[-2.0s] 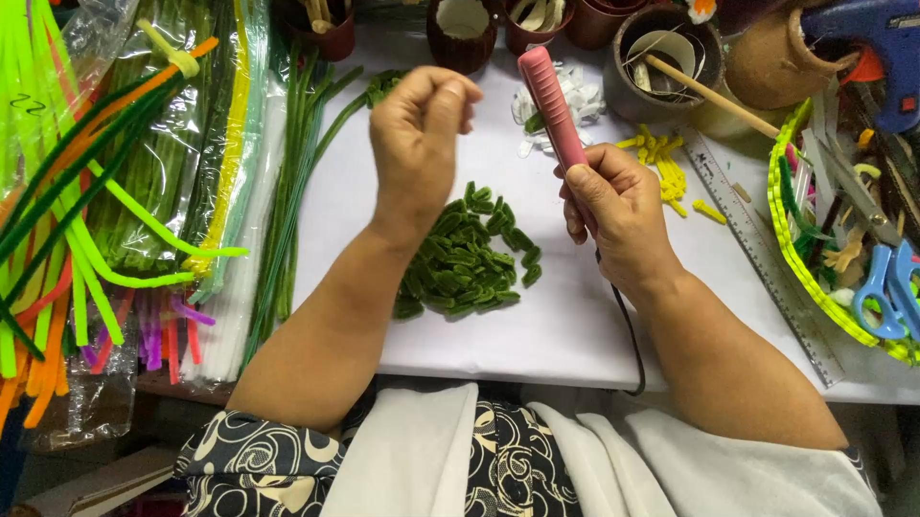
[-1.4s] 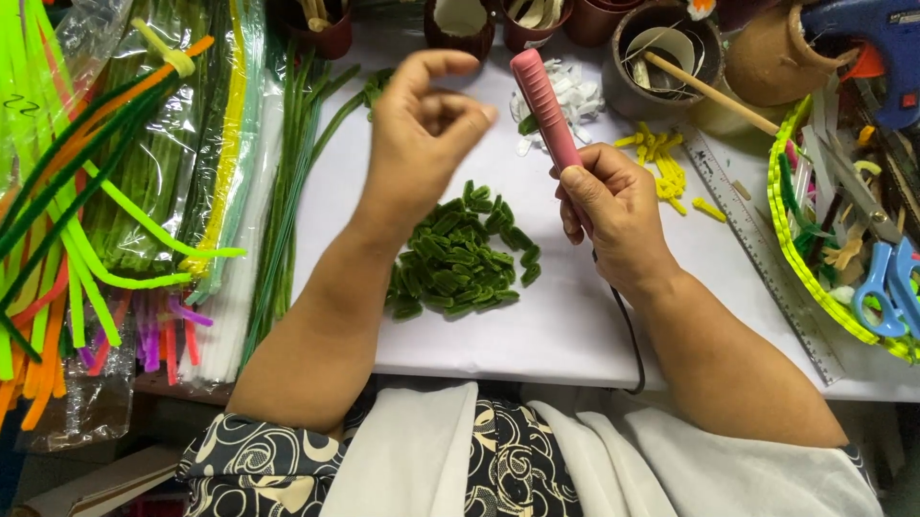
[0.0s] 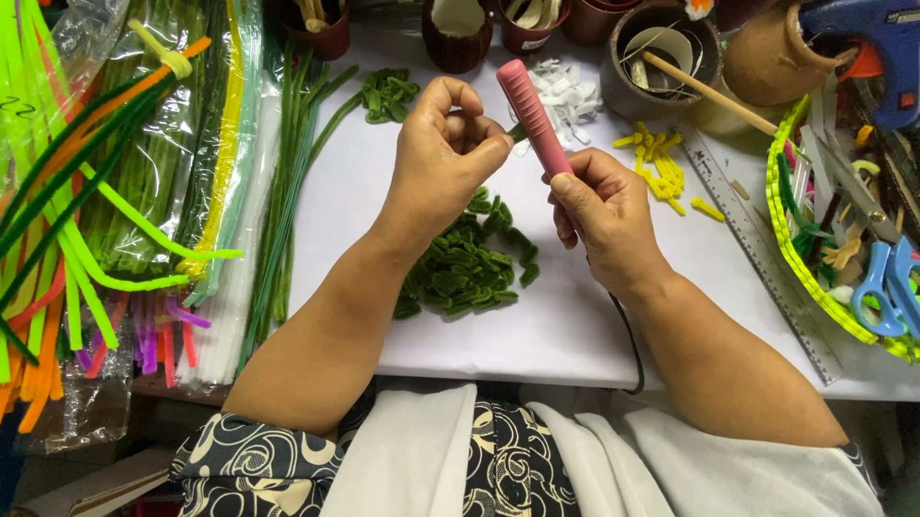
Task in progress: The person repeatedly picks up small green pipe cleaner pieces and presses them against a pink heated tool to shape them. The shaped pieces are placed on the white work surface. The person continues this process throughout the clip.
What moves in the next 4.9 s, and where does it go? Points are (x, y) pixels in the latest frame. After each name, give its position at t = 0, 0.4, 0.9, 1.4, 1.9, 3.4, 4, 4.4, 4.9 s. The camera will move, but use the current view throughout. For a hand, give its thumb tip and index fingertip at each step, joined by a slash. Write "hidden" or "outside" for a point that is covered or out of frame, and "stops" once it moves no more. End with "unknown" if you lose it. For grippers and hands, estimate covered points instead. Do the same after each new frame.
pink mini hair straightener: (552, 155) (566, 140) (548, 158) (549, 158) (546, 160) (561, 143) (565, 140) (568, 137) (559, 146)
left hand: (504, 136)/(478, 117) (494, 133)/(473, 116) (494, 135)/(475, 121) (494, 134)/(475, 120) (495, 137)/(474, 120) (461, 199)/(477, 185) (494, 233)/(505, 221) (508, 191)/(510, 182) (500, 114)/(492, 116)
right hand: (556, 178)/(551, 183) (573, 162)/(563, 174) (552, 178)/(547, 183) (553, 177)/(545, 184) (550, 179)/(546, 185) (565, 165)/(554, 171) (570, 162)/(556, 166) (572, 159)/(558, 166) (562, 169)/(554, 176)

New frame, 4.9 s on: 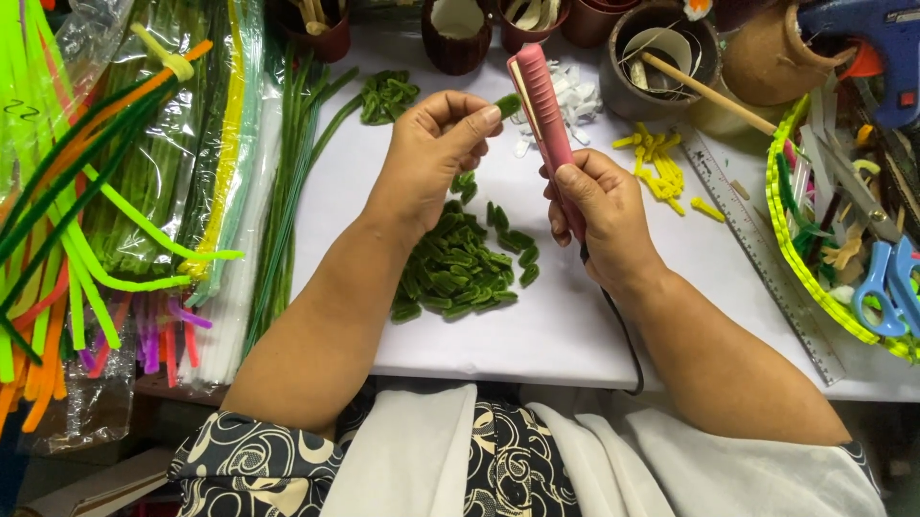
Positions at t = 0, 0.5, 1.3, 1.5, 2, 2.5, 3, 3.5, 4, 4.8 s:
small green pipe cleaner piece: (507, 105) (513, 124) (523, 119) (523, 119) (523, 121) (522, 123) (522, 122) (521, 123) (526, 116) (519, 126)
left hand: (498, 114)/(489, 116) (511, 131)/(499, 132) (509, 134)/(506, 119) (510, 131)/(508, 126) (519, 126)/(511, 131) (509, 126)/(507, 138) (508, 127)/(505, 137) (503, 127)/(504, 136) (499, 126)/(506, 135) (495, 123)/(501, 137)

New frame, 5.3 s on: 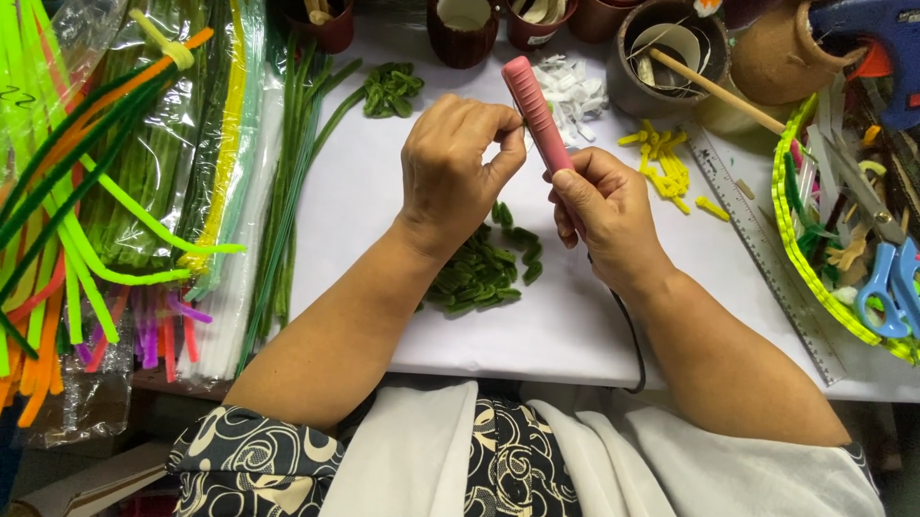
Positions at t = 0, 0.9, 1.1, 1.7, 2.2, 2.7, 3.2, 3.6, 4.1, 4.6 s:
pink mini hair straightener: (553, 149) (559, 145) (559, 144) (556, 147) (554, 150) (554, 150) (553, 151) (569, 138) (561, 141) (578, 130)
small green pipe cleaner piece: (529, 122) (556, 102) (556, 101) (552, 107) (552, 106) (550, 107) (549, 108) (532, 110) (526, 109) (373, 71)
left hand: (503, 118)/(509, 134) (504, 116)/(506, 132) (514, 127)/(515, 136) (510, 124)/(515, 131) (509, 122)/(515, 138) (511, 121)/(514, 136) (507, 121)/(514, 135) (505, 118)/(508, 131) (504, 114)/(508, 126) (350, 84)/(359, 84)
right hand: (557, 175)/(550, 179) (560, 170)/(555, 179) (562, 170)/(556, 179) (558, 173)/(553, 180) (556, 176)/(551, 180) (556, 177)/(552, 182) (554, 177)/(549, 183) (573, 166)/(564, 173) (565, 166)/(557, 172) (582, 154)/(571, 164)

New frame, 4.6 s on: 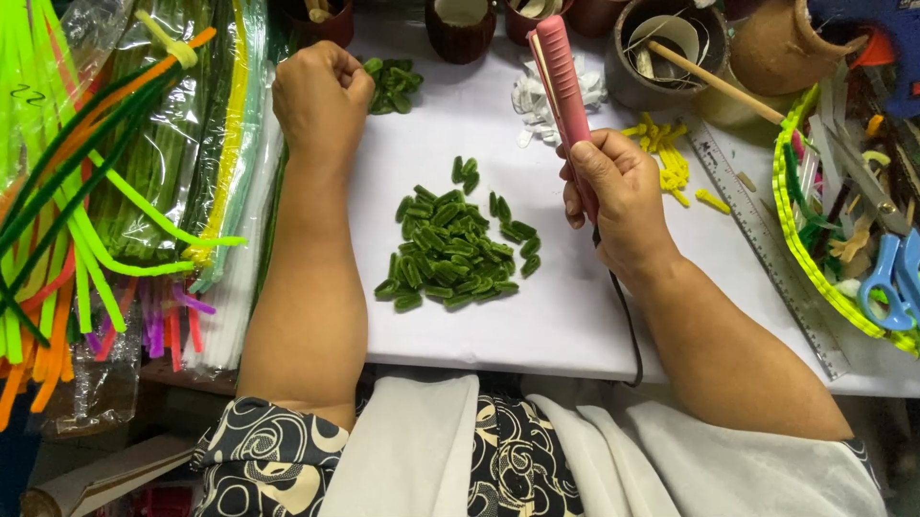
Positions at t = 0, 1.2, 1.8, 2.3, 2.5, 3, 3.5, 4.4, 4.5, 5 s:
small green pipe cleaner piece: hidden hidden hidden hidden hidden hidden hidden (487, 113) (505, 92) (510, 95)
large pile of green pipe cleaner pieces: (454, 250) (454, 250) (454, 250) (478, 243) (474, 234) (432, 198) (448, 200) stops
left hand: (350, 81)/(358, 81) (484, 154)/(478, 115) (447, 345)/(409, 204) (517, 320)/(544, 216) (526, 296)/(543, 245) (530, 275)/(545, 226) (486, 215)/(484, 199) (480, 121)/(496, 79) (497, 85)/(510, 57) (496, 99)/(497, 86)

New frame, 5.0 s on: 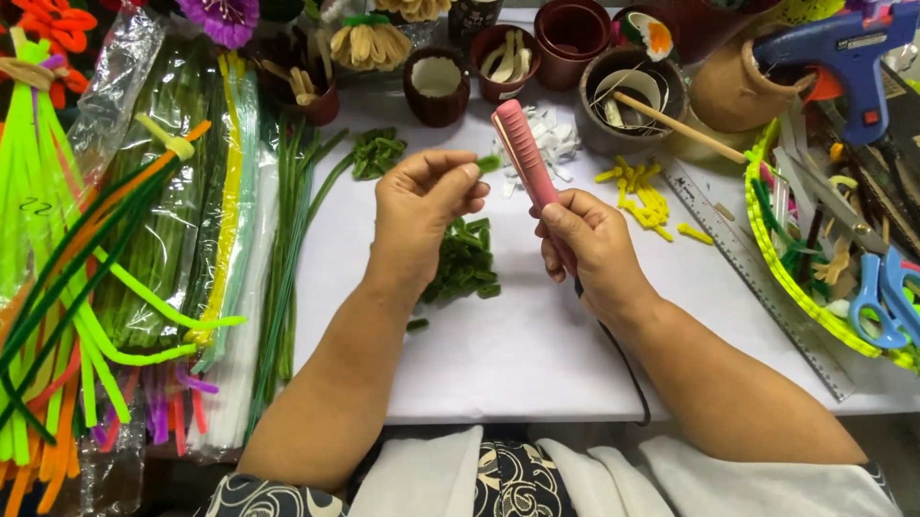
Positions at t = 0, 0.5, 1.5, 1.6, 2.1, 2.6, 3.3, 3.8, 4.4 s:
left hand: (474, 169)/(474, 156) (482, 175)/(465, 141) (488, 175)/(463, 139) (482, 170)/(466, 142) (490, 174)/(492, 178) stops

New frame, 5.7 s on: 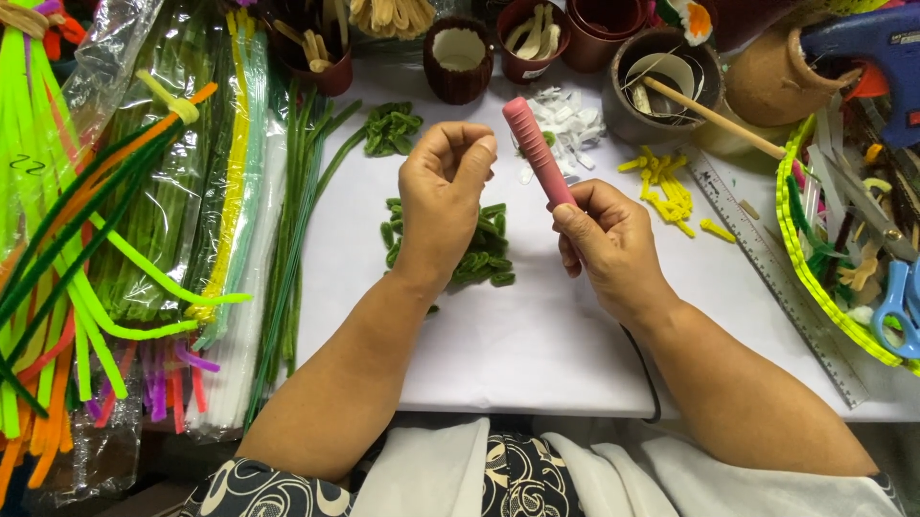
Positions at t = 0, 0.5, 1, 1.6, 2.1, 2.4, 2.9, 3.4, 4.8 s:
small green pipe cleaner piece: (548, 139) (552, 136) (551, 137) (546, 141) (544, 143) (542, 142) (541, 143) (541, 143) (522, 150)
left hand: (488, 141)/(492, 138) (476, 134)/(480, 130) (508, 151)/(513, 152) (519, 158)/(518, 160) (515, 163)/(518, 162) stops

